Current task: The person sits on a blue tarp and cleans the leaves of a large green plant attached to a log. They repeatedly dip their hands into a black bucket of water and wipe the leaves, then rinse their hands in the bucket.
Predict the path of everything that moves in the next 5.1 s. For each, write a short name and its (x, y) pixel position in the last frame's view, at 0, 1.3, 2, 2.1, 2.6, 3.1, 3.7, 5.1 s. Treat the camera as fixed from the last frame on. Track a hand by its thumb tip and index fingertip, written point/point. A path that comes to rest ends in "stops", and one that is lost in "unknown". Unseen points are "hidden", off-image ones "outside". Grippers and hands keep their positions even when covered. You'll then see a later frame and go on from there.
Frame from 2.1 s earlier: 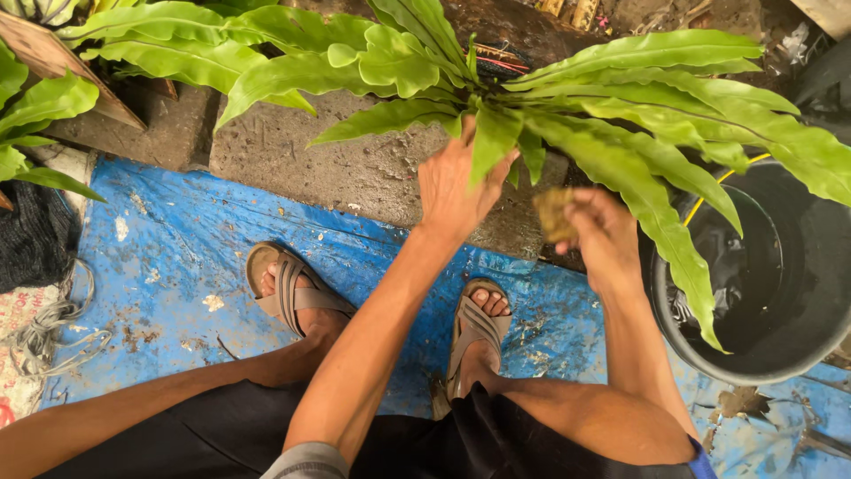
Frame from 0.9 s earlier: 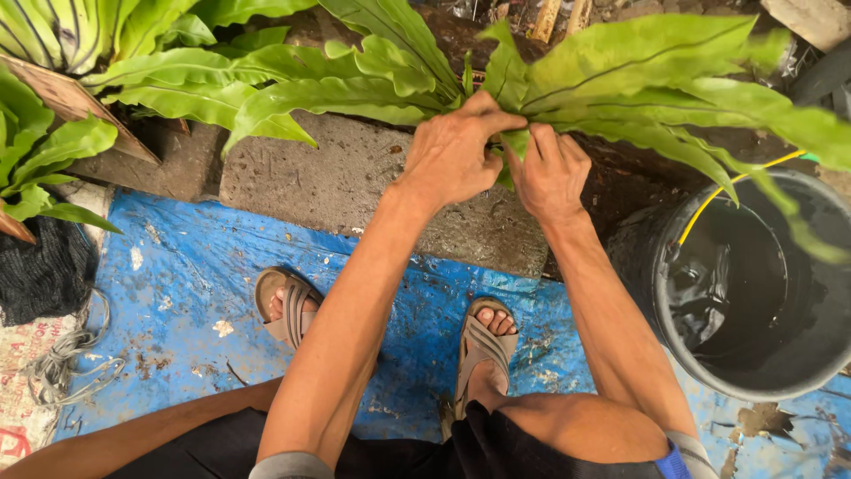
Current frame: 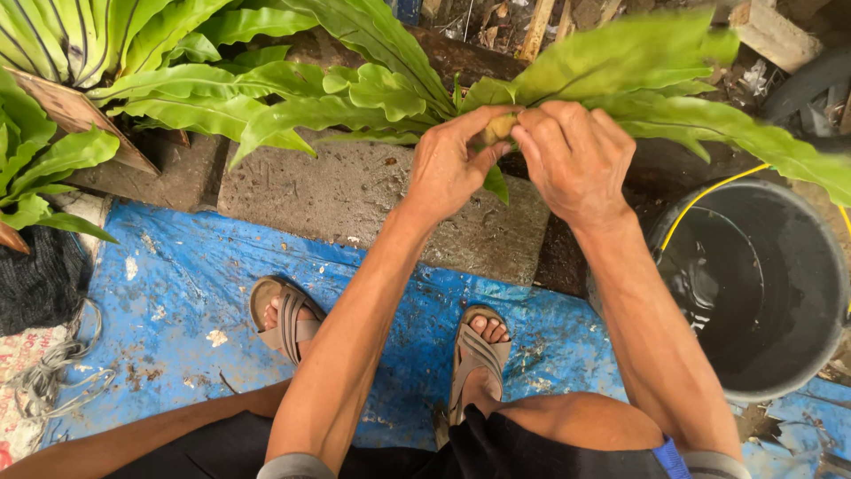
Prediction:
bird's nest fern with long wavy leaves: (485, 101) (482, 141) (478, 136) (480, 137) (477, 136) (473, 137) (473, 139) (461, 135)
small yellow-brown sponge: (500, 128) (694, 326) (697, 282) (704, 264) hidden hidden hidden hidden
left hand: (503, 146)/(513, 109) (512, 158)/(533, 160) (555, 211)/(533, 179) (558, 216)/(525, 178) (531, 218)/(517, 176) (480, 201)/(515, 175) (501, 188)/(530, 175) (625, 184)/(650, 177)
right hand: (516, 123)/(528, 119) (697, 331)/(716, 342) (698, 285)/(687, 268) (714, 271)/(700, 255) (526, 182)/(521, 166) (558, 235)/(561, 182) (572, 270)/(551, 260) (531, 202)/(539, 183)

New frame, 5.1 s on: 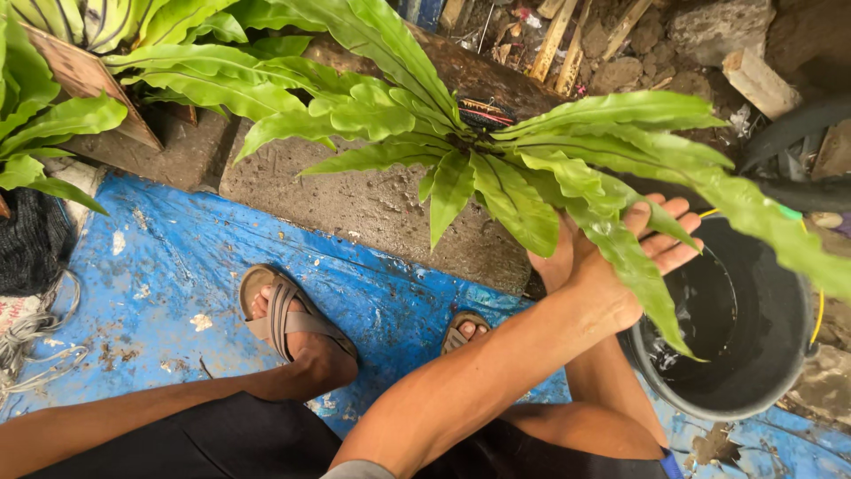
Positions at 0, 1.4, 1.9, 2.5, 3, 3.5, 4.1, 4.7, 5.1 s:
bird's nest fern with long wavy leaves: (476, 138) (481, 141) (484, 144) (478, 137) (490, 139) (518, 147) (514, 158) (518, 160) (522, 159)
small yellow-brown sponge: hidden hidden hidden (707, 323) hidden hidden (830, 296) (494, 175) (493, 174)
left hand: (634, 208)/(659, 204) (546, 194)/(556, 191) (542, 185)/(554, 180) (419, 185)/(406, 169) (468, 154)/(458, 117) (497, 166)/(487, 112) (472, 160)/(486, 159) (465, 176)/(474, 165) (459, 170)/(467, 170)
right hand: (537, 213)/(546, 196) (574, 176)/(583, 160) (720, 223)/(728, 228) (703, 319)/(700, 312) (628, 337)/(634, 315) (687, 355)/(691, 342) (782, 315)/(800, 272) (494, 184)/(502, 164) (477, 163)/(474, 152)

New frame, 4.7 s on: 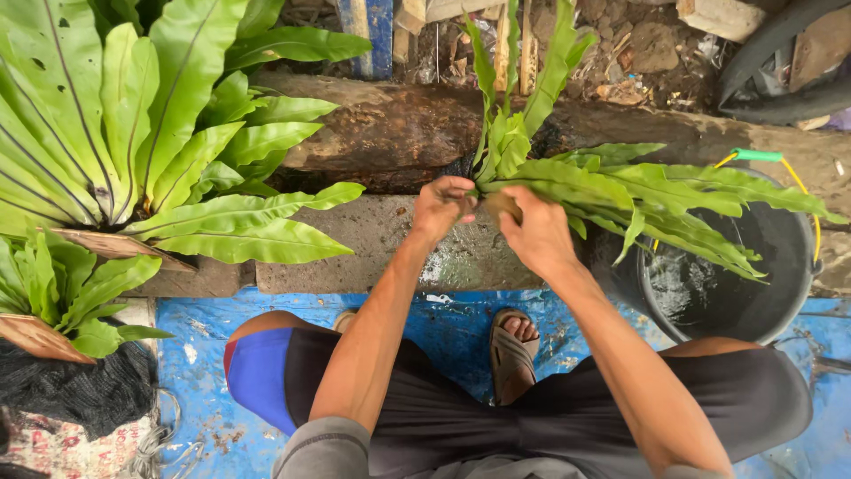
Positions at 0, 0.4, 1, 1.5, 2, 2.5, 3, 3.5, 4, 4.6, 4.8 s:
bird's nest fern with long wavy leaves: (512, 173) (514, 169) (509, 177) (524, 172) (519, 171) (514, 174) (527, 163) (524, 162) (537, 163) (516, 162) (525, 174)
small yellow-brown sponge: (500, 206) (501, 210) (502, 218) (503, 224) (479, 251) (464, 261) (460, 142) hidden hidden hidden (495, 251)
left hand: (470, 202)/(474, 188) (463, 197)/(469, 192) (451, 173)/(465, 194) (496, 163)/(478, 129) (479, 160)/(473, 134) (450, 148)/(455, 151) (428, 151)/(443, 156) (421, 140)/(445, 144) (444, 130)/(460, 133) (469, 121)/(466, 84) (509, 145)/(476, 82)
right hand: (503, 214)/(503, 194) (478, 189)/(472, 180) (474, 249)/(461, 240) (519, 231)/(513, 215) (490, 253)/(478, 247) (474, 263)/(466, 255) (469, 159)/(468, 144) (463, 152)/(453, 142) (441, 126)/(443, 118) (472, 207)/(484, 198) (496, 256)/(500, 248)

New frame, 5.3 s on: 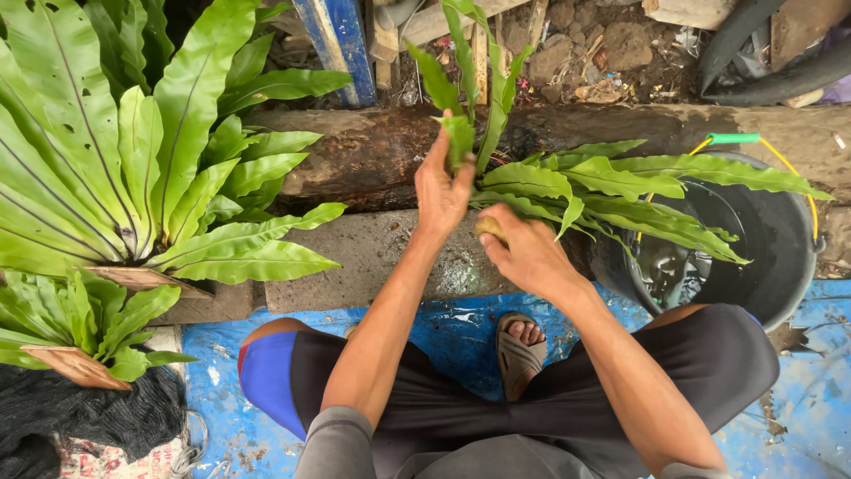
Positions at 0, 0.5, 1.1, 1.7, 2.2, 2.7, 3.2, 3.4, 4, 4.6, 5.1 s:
bird's nest fern with long wavy leaves: (499, 184) (527, 168) (514, 165) (506, 167) (500, 163) (496, 169) (487, 173) (483, 177) (488, 186) (495, 171) (512, 156)
small yellow-brown sponge: (489, 228) (461, 139) hidden hidden (413, 129) (398, 124) (373, 121) (366, 129) (587, 191) (487, 187) hidden
left hand: (471, 152)/(445, 109) (424, 145)/(426, 131) (415, 141)/(420, 160) (409, 128)/(401, 160) (392, 126)/(409, 115) (375, 127)/(377, 104) (333, 134)/(377, 95) (332, 136)/(366, 91) (464, 188)/(490, 103) (514, 124)/(514, 105) (512, 119)/(506, 104)
right hand: (487, 239)/(487, 219) (468, 154)/(474, 140) (457, 173)/(469, 166) (442, 155)/(430, 145) (424, 143)/(422, 124) (414, 140)/(410, 114) (390, 153)/(376, 128) (384, 152)/(373, 129) (603, 184)/(598, 165) (486, 190)/(491, 181) (473, 175)/(473, 160)

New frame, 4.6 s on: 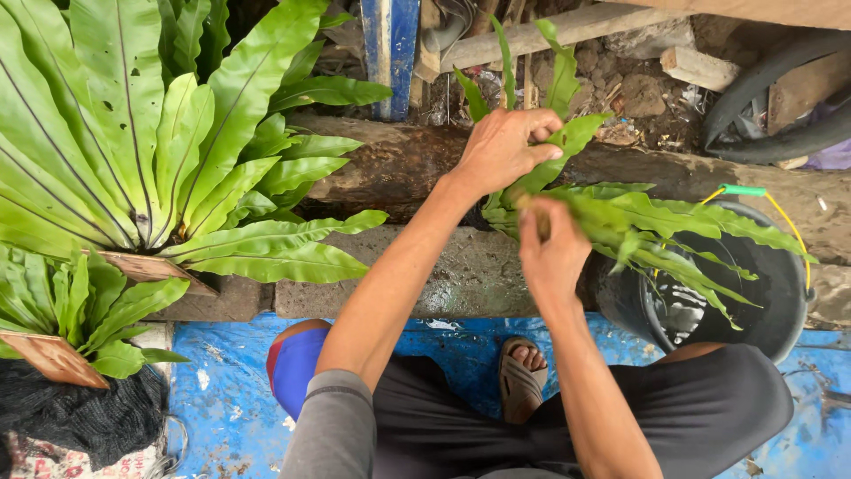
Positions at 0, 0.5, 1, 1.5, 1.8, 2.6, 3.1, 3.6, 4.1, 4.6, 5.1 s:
bird's nest fern with long wavy leaves: (532, 193) (552, 181) (526, 181) (539, 191) (531, 193) (525, 197) (520, 199) (510, 194) (520, 200) (507, 207) (508, 206)
small yellow-brown sponge: (527, 206) hidden hidden hidden (553, 143) (741, 116) hidden hidden hidden hidden (487, 298)
left hand: (557, 151)/(558, 134) (558, 146)/(552, 131) (550, 143)/(545, 144) (556, 155)/(573, 130) (555, 172)/(571, 140) (502, 115)/(521, 98) (490, 140)/(472, 112) (482, 159)/(477, 144) (503, 136)/(495, 132) (510, 148)/(488, 134) (480, 169)/(477, 156)
right hand: (525, 210)/(532, 201) (501, 195)/(502, 180) (529, 169)/(528, 166) (570, 152)/(566, 146) (571, 149)/(578, 135) (749, 133)/(766, 127) (708, 288)/(698, 267) (717, 268)/(705, 254) (605, 114)/(623, 114) (571, 149)/(584, 148) (485, 308)/(488, 296)

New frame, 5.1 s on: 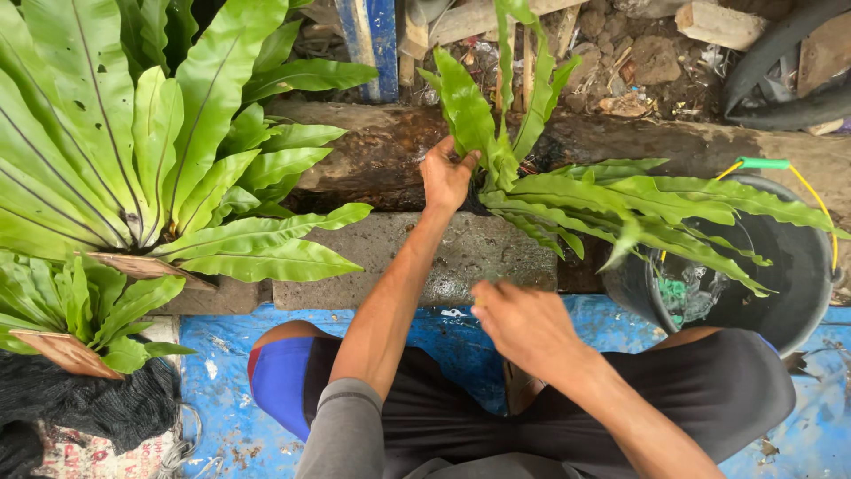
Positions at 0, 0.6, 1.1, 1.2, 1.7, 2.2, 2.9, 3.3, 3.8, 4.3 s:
bird's nest fern with long wavy leaves: (512, 189) (516, 191) (529, 187) (532, 182) (532, 182) (532, 182) (511, 175) (490, 187) (476, 194) (472, 215)
small yellow-brown sponge: (479, 298) (521, 263) (808, 294) outside hidden hidden hidden hidden hidden hidden
left hand: (476, 153)/(473, 138) (470, 125)/(464, 126) (445, 82)/(447, 72) (435, 77)/(438, 64) (500, 222)/(483, 188) (509, 265)/(499, 230) (490, 280)/(488, 248) (468, 284)/(463, 261) (420, 246)/(407, 228) (424, 283)/(413, 270)
right hand: (477, 308)/(480, 295) (516, 278)/(524, 266) (773, 293)/(785, 265) (829, 277)/(839, 252) (707, 261)/(710, 247) (764, 143)/(762, 128) (528, 153)/(528, 143) (506, 172)/(502, 155) (485, 170)/(481, 144) (466, 187)/(461, 181)

